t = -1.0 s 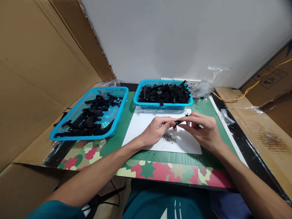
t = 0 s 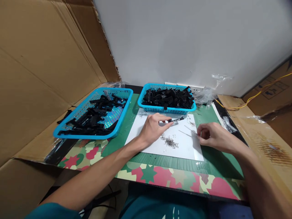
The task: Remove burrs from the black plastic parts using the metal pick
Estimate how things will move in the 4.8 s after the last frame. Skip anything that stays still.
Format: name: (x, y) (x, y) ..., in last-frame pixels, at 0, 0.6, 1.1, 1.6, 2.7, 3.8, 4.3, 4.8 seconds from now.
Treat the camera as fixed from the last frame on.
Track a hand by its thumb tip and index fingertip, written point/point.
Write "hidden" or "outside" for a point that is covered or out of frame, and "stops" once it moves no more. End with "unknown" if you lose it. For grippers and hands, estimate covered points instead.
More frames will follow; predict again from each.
black plastic part: (173, 120) (175, 130) (175, 131) (177, 131) (178, 132) (173, 115) (174, 118) (174, 118)
thin metal pick: (187, 134) (185, 119) (185, 120) (184, 120) (181, 121) hidden hidden hidden
left hand: (173, 123)/(173, 119) (179, 132)/(180, 132) (180, 132)/(179, 134) (181, 133)/(180, 133) (181, 134)/(178, 135) (174, 118)/(171, 116) (174, 123)/(176, 125) (175, 124)/(177, 126)
right hand: (198, 138)/(199, 139) (181, 126)/(181, 127) (181, 128)/(180, 131) (181, 127)/(181, 131) (183, 129)/(183, 134) (189, 127)/(185, 130) (181, 129)/(180, 132) (181, 128)/(180, 130)

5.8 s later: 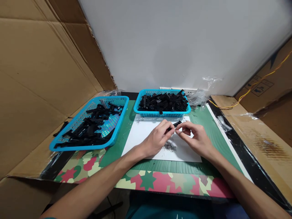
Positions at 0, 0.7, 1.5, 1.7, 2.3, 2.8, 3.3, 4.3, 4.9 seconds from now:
black plastic part: (176, 125) (176, 123) (176, 126) (176, 126) (177, 128) (178, 126) (178, 123) (178, 127) (182, 130)
thin metal pick: hidden hidden (189, 149) (188, 150) (188, 149) (188, 147) (190, 149) (193, 147) (192, 143)
left hand: (175, 130)/(174, 134) (172, 131)/(175, 134) (180, 139)/(177, 124) (179, 139)/(176, 123) (179, 139)/(176, 125) (180, 138)/(179, 126) (180, 135)/(176, 125) (181, 139)/(176, 127) (180, 139)/(180, 130)
right hand: (178, 131)/(176, 133) (179, 132)/(178, 134) (181, 134)/(178, 136) (181, 134)/(178, 137) (179, 136)/(177, 138) (180, 134)/(177, 136) (183, 134)/(176, 136) (182, 136)/(177, 138) (179, 138)/(178, 138)

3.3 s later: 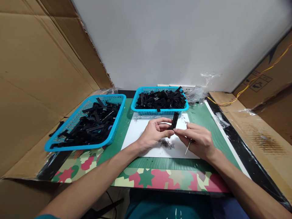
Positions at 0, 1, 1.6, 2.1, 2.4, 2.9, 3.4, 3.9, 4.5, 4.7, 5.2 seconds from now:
black plastic part: (175, 121) (175, 125) (179, 128) (179, 128) (174, 131) (175, 132) (171, 133) (172, 133) (168, 116) (169, 115) (148, 79)
thin metal pick: (188, 147) (190, 144) (189, 141) (188, 136) (186, 131) (183, 123) (177, 121) (178, 123) (176, 136) (178, 138) (182, 137)
left hand: (177, 133)/(174, 123) (178, 137)/(173, 124) (177, 137)/(177, 128) (176, 134)/(175, 127) (172, 134)/(173, 128) (172, 135)/(174, 133) (173, 136)/(173, 135) (173, 135)/(174, 136) (165, 123)/(165, 121) (165, 123)/(165, 119) (149, 83)/(148, 80)
right hand: (180, 132)/(173, 133) (179, 133)/(175, 136) (177, 135)/(175, 136) (179, 131)/(176, 133) (180, 130)/(176, 130) (180, 125)/(180, 124) (173, 127)/(174, 126) (173, 129)/(175, 132) (178, 139)/(176, 138) (180, 133)/(180, 135) (193, 118)/(191, 119)

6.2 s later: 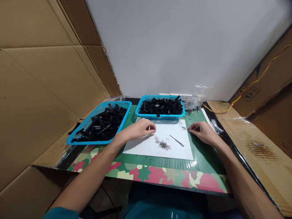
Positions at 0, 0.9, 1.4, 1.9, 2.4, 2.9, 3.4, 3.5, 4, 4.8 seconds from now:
black plastic part: hidden hidden (158, 117) (170, 128) (160, 127) (167, 132) (166, 127) (166, 128) (167, 127) (172, 135)
left hand: (155, 130)/(155, 133) (113, 108)/(108, 110) (153, 111)/(151, 111) (168, 126)/(166, 125) (164, 121)/(163, 119) (170, 127)/(169, 126) (171, 129)/(168, 123) (170, 129)/(167, 123) (170, 130)/(170, 126) (173, 139)/(173, 138)
right hand: (190, 130)/(190, 132) (191, 126)/(189, 127) (182, 127)/(181, 127) (178, 129)/(180, 129) (176, 129)/(178, 129) (176, 131)/(172, 133) (172, 133)/(171, 133) (171, 132)/(171, 134) (176, 129)/(177, 131) (178, 133)/(177, 135)

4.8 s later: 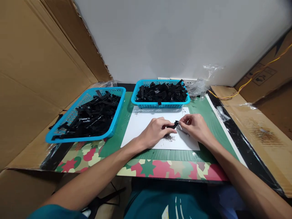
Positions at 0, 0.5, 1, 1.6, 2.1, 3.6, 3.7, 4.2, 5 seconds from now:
thin metal pick: (183, 132) (182, 132) (181, 131) (185, 113) (184, 115) (186, 117) (185, 117) (184, 118) (178, 123)
black plastic part: (174, 125) (174, 125) (172, 124) (174, 125) (175, 126) (174, 128) (174, 128) (174, 127) (163, 108)
left hand: (177, 131)/(176, 128) (176, 129)/(176, 129) (173, 128)/(175, 126) (174, 129)/(176, 126) (174, 131)/(176, 128) (174, 133)/(175, 131) (174, 133)/(176, 132) (174, 132)/(176, 132) (166, 113)/(164, 111)
right hand: (181, 123)/(180, 125) (179, 123)/(179, 126) (186, 133)/(188, 135) (180, 119)/(183, 122) (179, 122)/(180, 125) (177, 123)/(180, 123) (177, 123)/(180, 124) (177, 123)/(179, 127) (178, 125)/(182, 128)

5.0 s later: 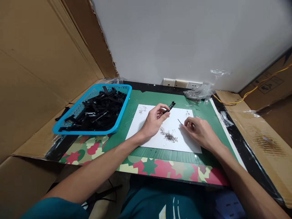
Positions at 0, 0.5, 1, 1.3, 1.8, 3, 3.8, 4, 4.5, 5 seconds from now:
black plastic part: (169, 108) (172, 110) (173, 111) (176, 116) (178, 117) (181, 117) (182, 119) (181, 121) (182, 120) (178, 119)
left hand: (172, 113)/(169, 111) (173, 116)/(172, 117) (174, 117)/(174, 118) (177, 121)/(178, 122) (177, 121)/(177, 124) (178, 125)/(180, 114) (178, 126)/(182, 120) (178, 127)/(182, 121) (177, 120)/(183, 122) (172, 123)/(173, 120)
right hand: (182, 126)/(185, 129) (172, 129)/(172, 130) (177, 124)/(176, 126) (179, 121)/(180, 120) (178, 122)/(179, 121) (184, 125)/(184, 131) (180, 127)/(181, 133) (179, 127)/(180, 134) (183, 124)/(178, 125) (182, 122)/(183, 121)

